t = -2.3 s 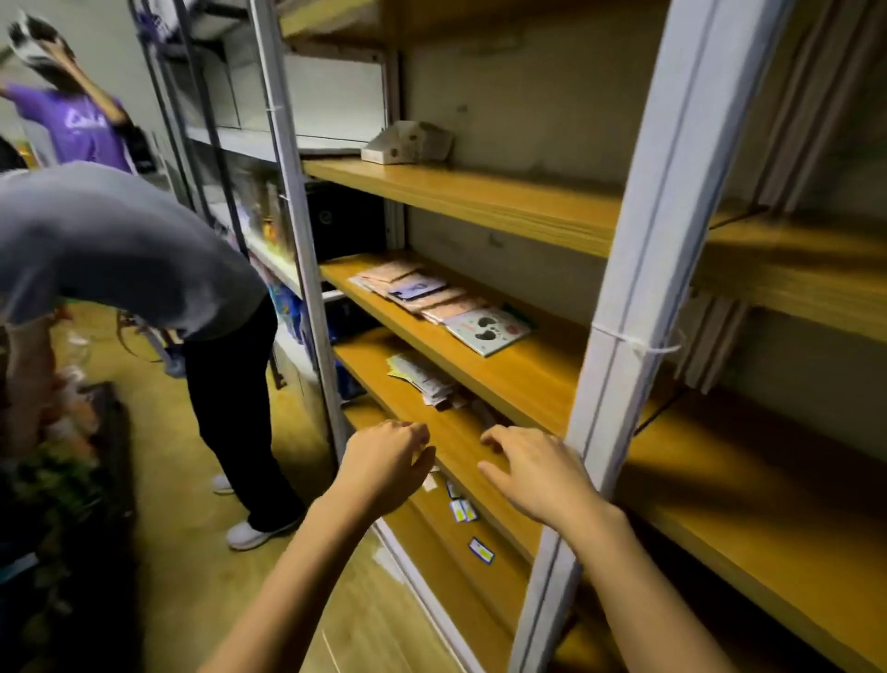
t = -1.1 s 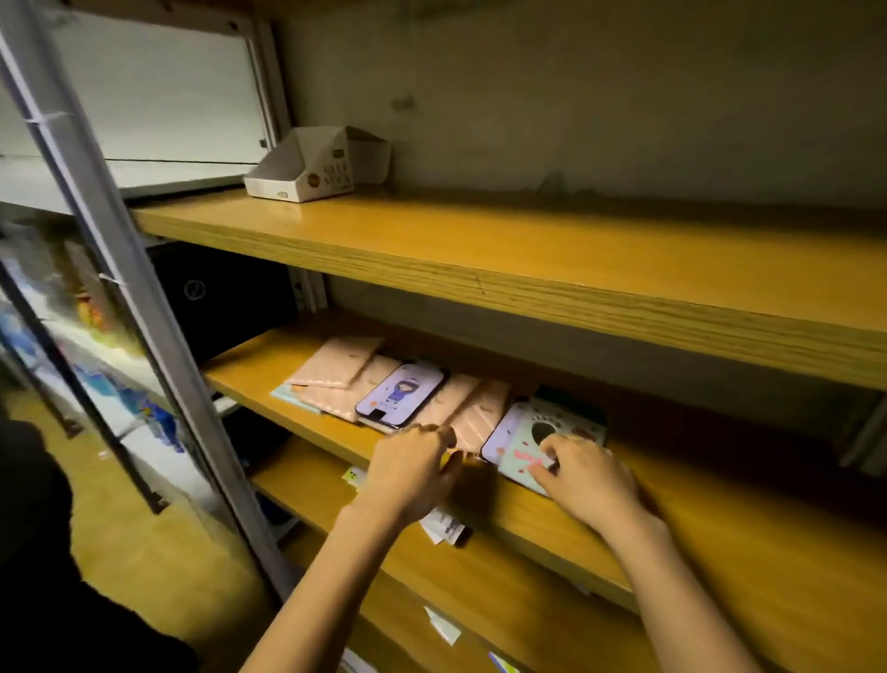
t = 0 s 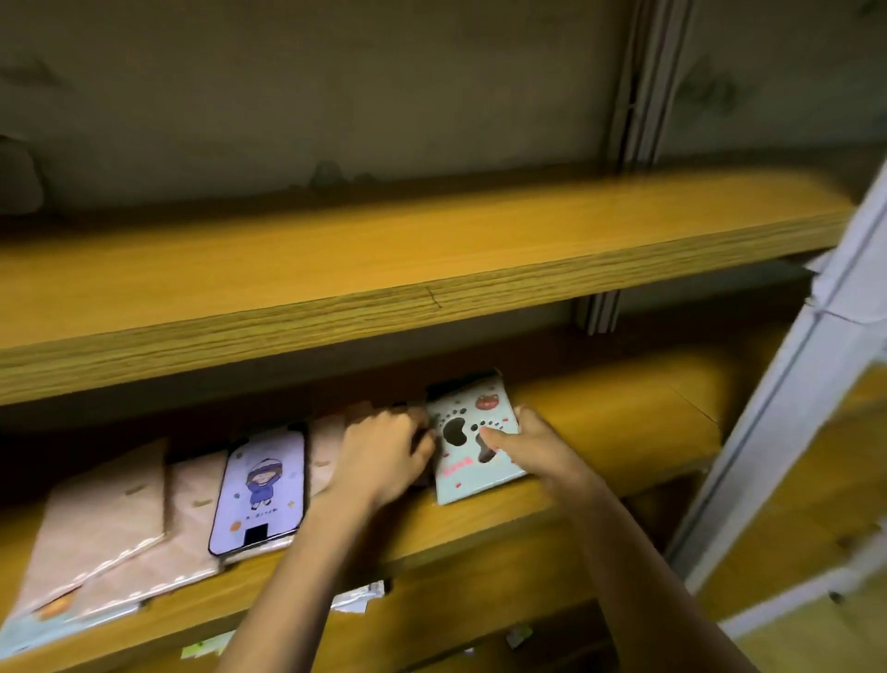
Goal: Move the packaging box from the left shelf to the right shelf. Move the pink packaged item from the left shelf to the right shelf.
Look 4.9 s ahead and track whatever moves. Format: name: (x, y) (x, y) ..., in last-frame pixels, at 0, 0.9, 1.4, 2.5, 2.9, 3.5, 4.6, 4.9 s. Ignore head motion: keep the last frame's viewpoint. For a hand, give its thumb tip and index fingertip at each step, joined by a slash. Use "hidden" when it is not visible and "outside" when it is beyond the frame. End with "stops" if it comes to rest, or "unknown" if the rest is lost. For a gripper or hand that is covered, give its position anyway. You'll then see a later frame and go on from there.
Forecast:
pale green footprint package: (473, 436) outside outside outside outside stops
left hand: (437, 421)/(430, 411) (862, 466)/(828, 452) outside outside outside outside outside (572, 643)/(526, 641)
right hand: (483, 429)/(501, 417) outside outside outside outside outside (769, 614)/(694, 571) (565, 571)/(513, 531)

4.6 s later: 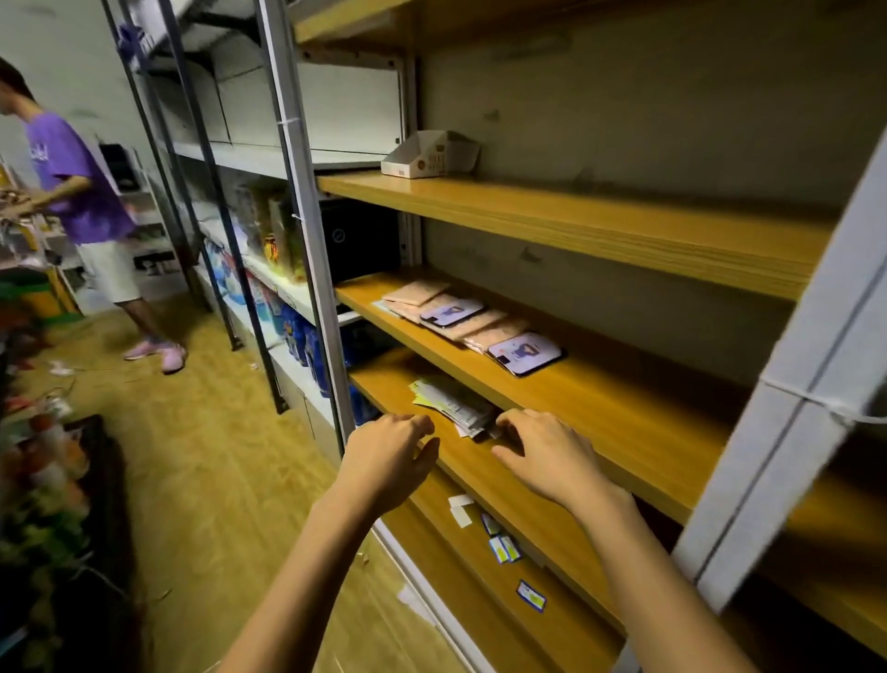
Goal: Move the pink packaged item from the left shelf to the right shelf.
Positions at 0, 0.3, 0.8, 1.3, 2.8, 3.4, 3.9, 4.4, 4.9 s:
purple cartoon package: (525, 352) (525, 352) (525, 352) (520, 342) (759, 672) hidden hidden hidden hidden
left hand: (443, 429)/(438, 420) (432, 373)/(429, 371) (454, 315)/(456, 311) (476, 300)/(481, 300) (680, 537)/(704, 539) outside unknown
right hand: (490, 438)/(493, 408) (466, 379)/(473, 359) (500, 342)/(515, 335) (490, 338)/(555, 352) outside unknown

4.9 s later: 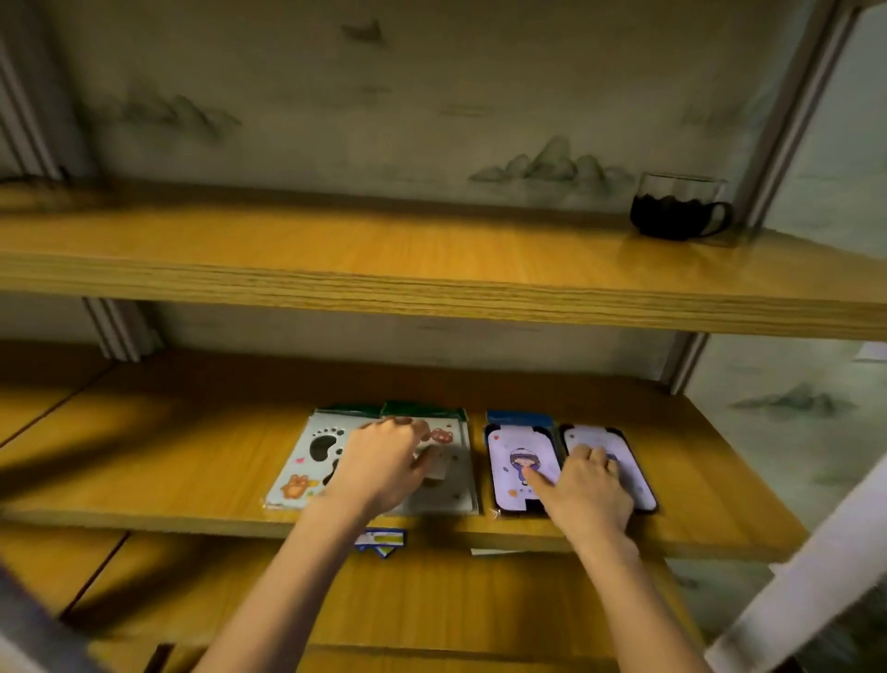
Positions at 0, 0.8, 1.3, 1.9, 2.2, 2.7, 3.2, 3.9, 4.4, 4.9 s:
left hand: (443, 438)/(434, 425) (162, 490)/(162, 473) outside outside outside outside outside outside outside outside
right hand: (526, 462)/(576, 442) (213, 484)/(222, 455) outside outside outside outside outside outside outside outside

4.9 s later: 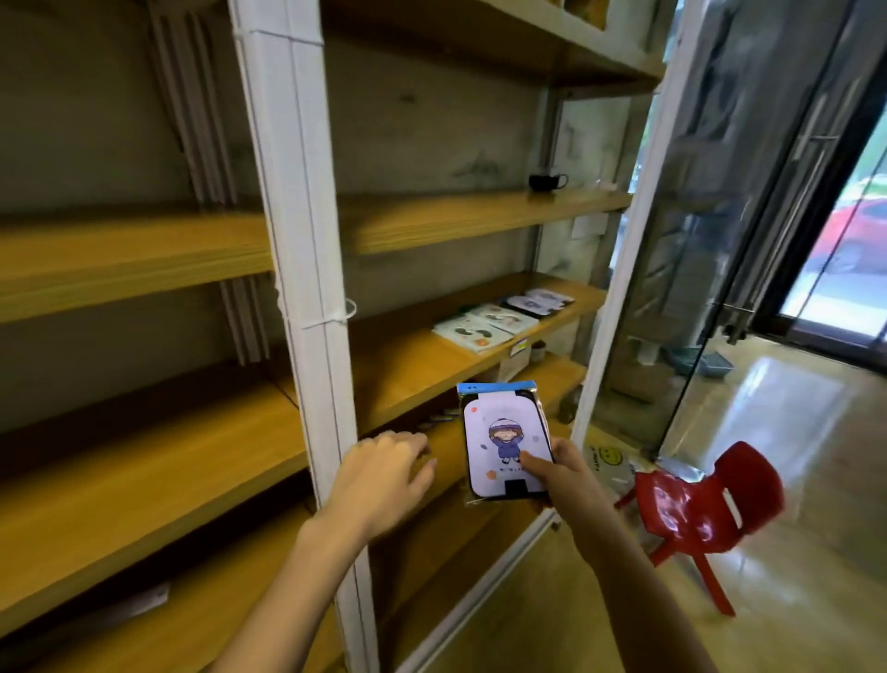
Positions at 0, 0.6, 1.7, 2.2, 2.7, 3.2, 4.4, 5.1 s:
purple cartoon package: (506, 441) (595, 348) (557, 285) (563, 272) hidden hidden hidden hidden
left hand: (443, 447)/(440, 436) (547, 338)/(540, 339) (529, 286)/(520, 289) (511, 295)/(499, 298) (476, 334)/(458, 339) (400, 465)/(376, 478) outside outside
right hand: (516, 450)/(522, 444) (604, 355)/(610, 355) (561, 284)/(558, 283) (539, 278)/(529, 272) (497, 308)/(474, 304) (425, 422)/(389, 417) outside outside

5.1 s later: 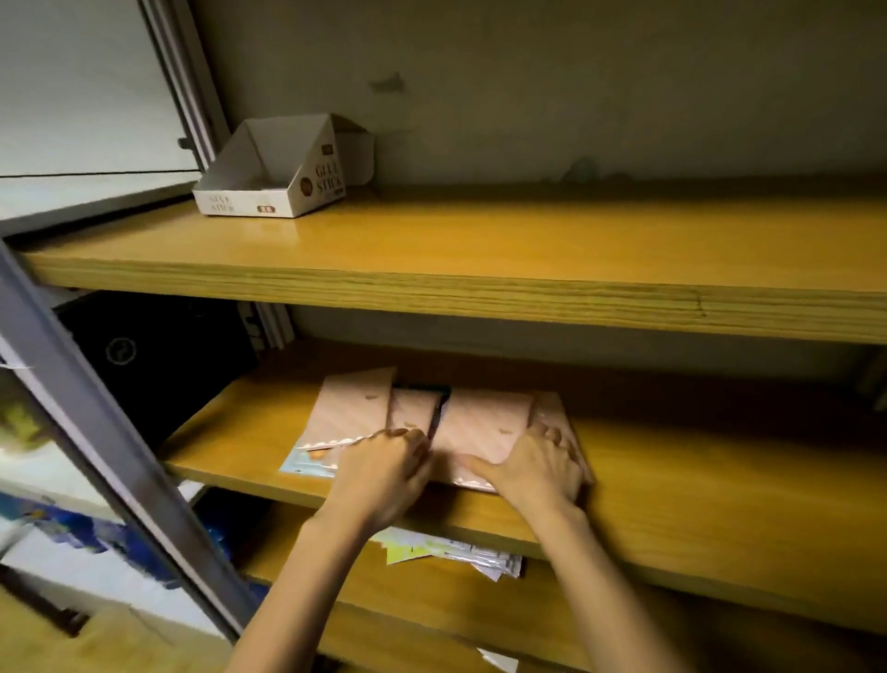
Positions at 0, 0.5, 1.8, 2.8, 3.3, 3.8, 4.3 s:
pink quilted package: (480, 433) (530, 439) hidden outside outside outside outside
left hand: (439, 442)/(432, 438) (463, 424)/(464, 417) outside outside outside outside outside
right hand: (461, 451)/(537, 423) (546, 439)/(558, 444) unknown

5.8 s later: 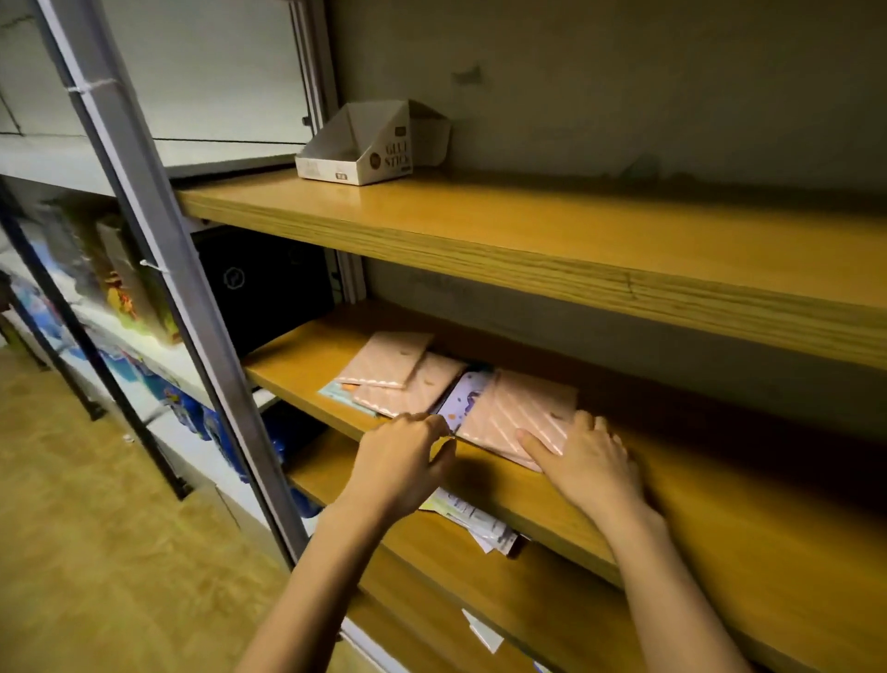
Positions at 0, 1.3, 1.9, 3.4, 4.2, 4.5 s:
pink quilted package: (520, 415) (674, 526) outside outside hidden hidden
left hand: (462, 428)/(453, 416) (565, 454)/(571, 446) outside outside outside outside
right hand: (519, 425)/(578, 404) (706, 526)/(742, 547) unknown

